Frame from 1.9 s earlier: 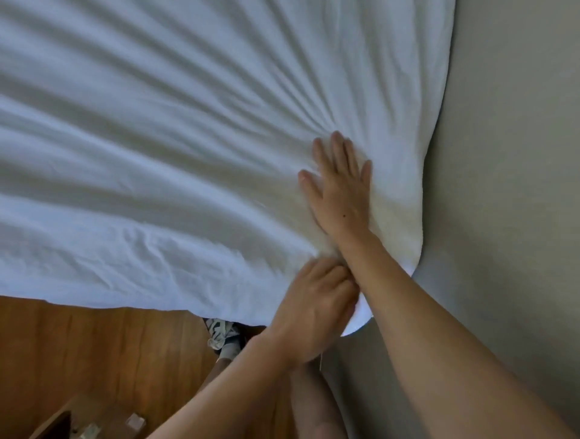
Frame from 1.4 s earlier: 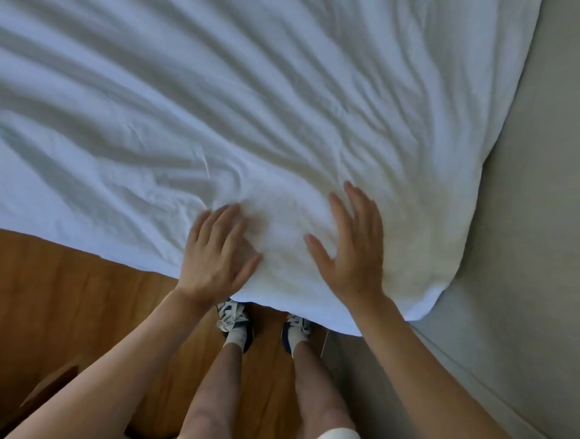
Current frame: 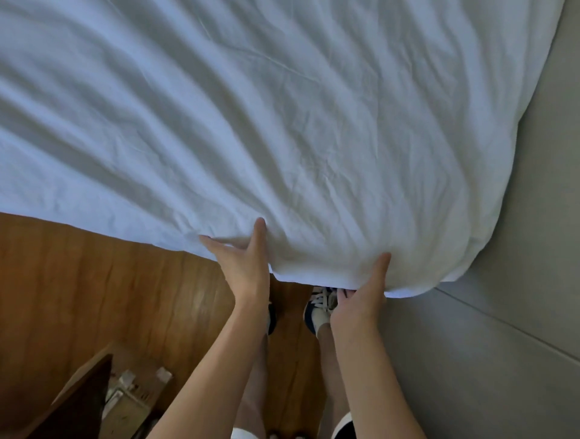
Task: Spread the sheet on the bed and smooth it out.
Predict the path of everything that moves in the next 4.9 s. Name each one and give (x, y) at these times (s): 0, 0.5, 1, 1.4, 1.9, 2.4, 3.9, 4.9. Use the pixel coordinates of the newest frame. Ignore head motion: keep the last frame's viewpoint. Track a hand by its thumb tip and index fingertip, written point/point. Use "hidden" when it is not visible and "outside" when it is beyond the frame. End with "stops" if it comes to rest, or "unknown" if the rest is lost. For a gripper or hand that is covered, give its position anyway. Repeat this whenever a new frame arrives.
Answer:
white bed sheet: (272, 127) (278, 112) (271, 93) (277, 91) (285, 87) (249, 62) hidden hidden
left hand: (263, 220)/(204, 234) (248, 205)/(229, 207) (278, 233)/(269, 222) (240, 190)/(204, 160) (395, 240)/(400, 203) (265, 162)/(264, 148) unknown
right hand: (382, 252)/(370, 261) (427, 237)/(429, 235) (410, 246)/(432, 243) (390, 190)/(443, 158) (433, 182)/(466, 169) (378, 177)/(395, 147) outside outside

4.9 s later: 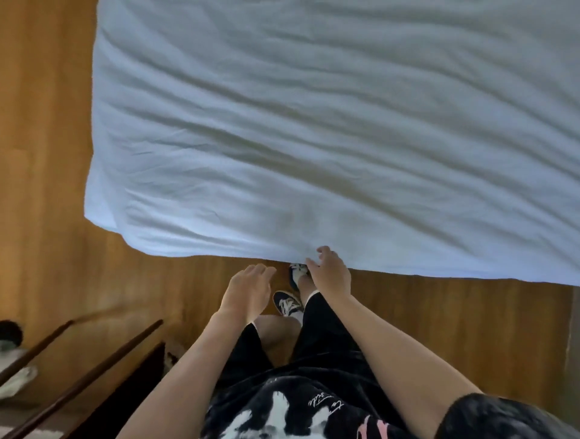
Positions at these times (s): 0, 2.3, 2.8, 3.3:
white bed sheet: (344, 131) hidden hidden (252, 154)

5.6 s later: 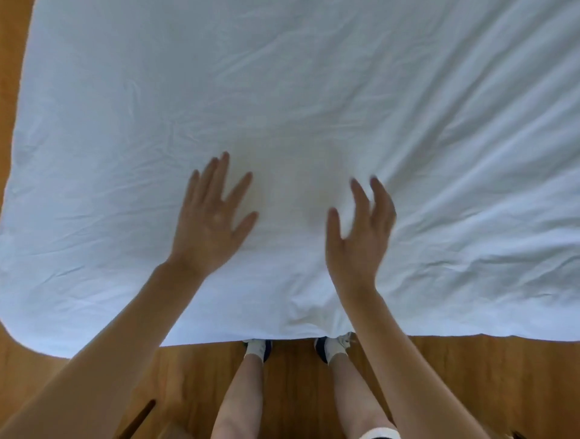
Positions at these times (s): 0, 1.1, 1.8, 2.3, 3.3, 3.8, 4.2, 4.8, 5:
white bed sheet: (299, 163) (417, 174) outside outside outside (358, 49) stops
left hand: (249, 211)/(240, 178) (240, 214)/(207, 197) outside outside/(573, 131) outside outside outside outside outside
right hand: (336, 204)/(354, 178) (390, 226)/(398, 200) outside outside outside outside outside outside outside

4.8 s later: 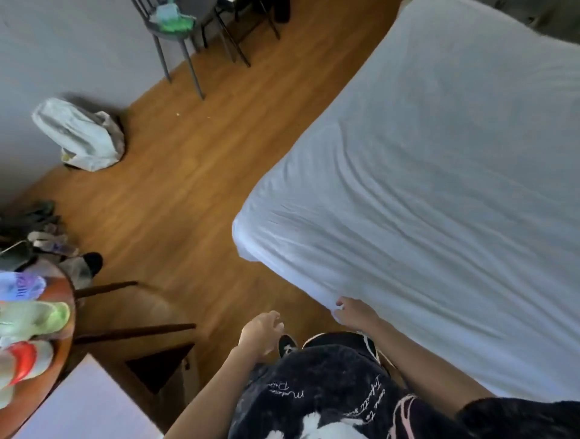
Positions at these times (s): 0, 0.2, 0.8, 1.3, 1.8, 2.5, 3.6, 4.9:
left hand: (280, 323)/(278, 317) (225, 275)/(226, 272) (141, 161)/(145, 165) (157, 85)/(162, 90) (241, 18)/(244, 25) outside outside outside
right hand: (334, 310)/(336, 303) (282, 267)/(287, 263) (177, 158)/(185, 163) (191, 88)/(197, 95) (269, 31)/(275, 40) outside outside outside

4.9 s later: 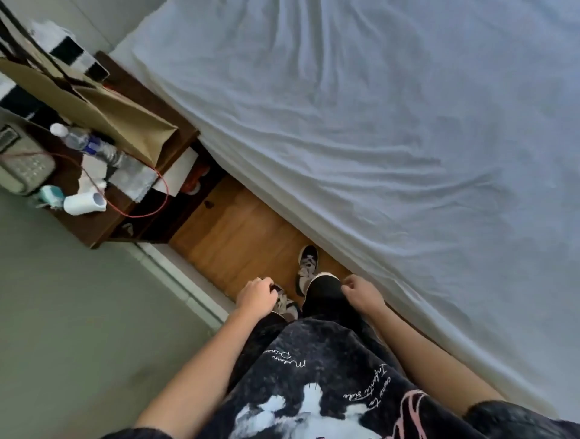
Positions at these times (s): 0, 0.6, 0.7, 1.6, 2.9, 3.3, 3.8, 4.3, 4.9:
white bed sheet: (399, 145) (399, 145) (399, 145) (280, 83) (272, 2) (273, 1) (255, 4) (251, 21) (236, 36)
left hand: (274, 287)/(271, 283) (287, 182)/(287, 169) (295, 169)/(297, 155) (235, 87)/(219, 74) outside outside outside/(177, 19) (157, 10)/(145, 2) (126, 26)/(117, 33)
right hand: (342, 286)/(343, 283) (312, 199)/(326, 191) (317, 178)/(332, 170) (232, 113)/(238, 101) outside outside (220, 4)/outside (191, 19)/(200, 13) (167, 50)/(172, 33)

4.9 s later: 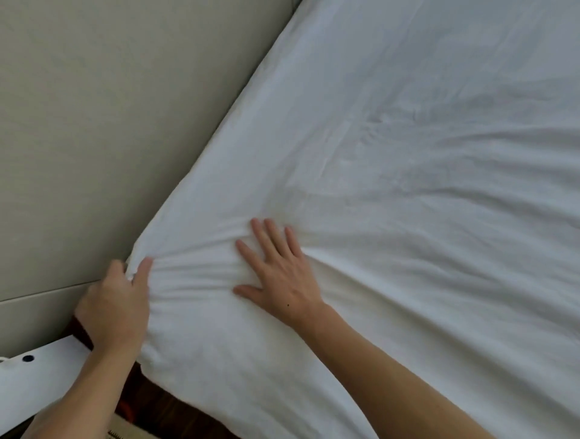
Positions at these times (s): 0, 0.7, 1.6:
white bed sheet: (385, 222) (358, 228) (446, 265)
left hand: (142, 257)/(124, 289) (129, 283)/(117, 300) (237, 281)/(216, 276)
right hand: (238, 286)/(242, 238) (240, 292)/(240, 257) (294, 372)/(291, 327)

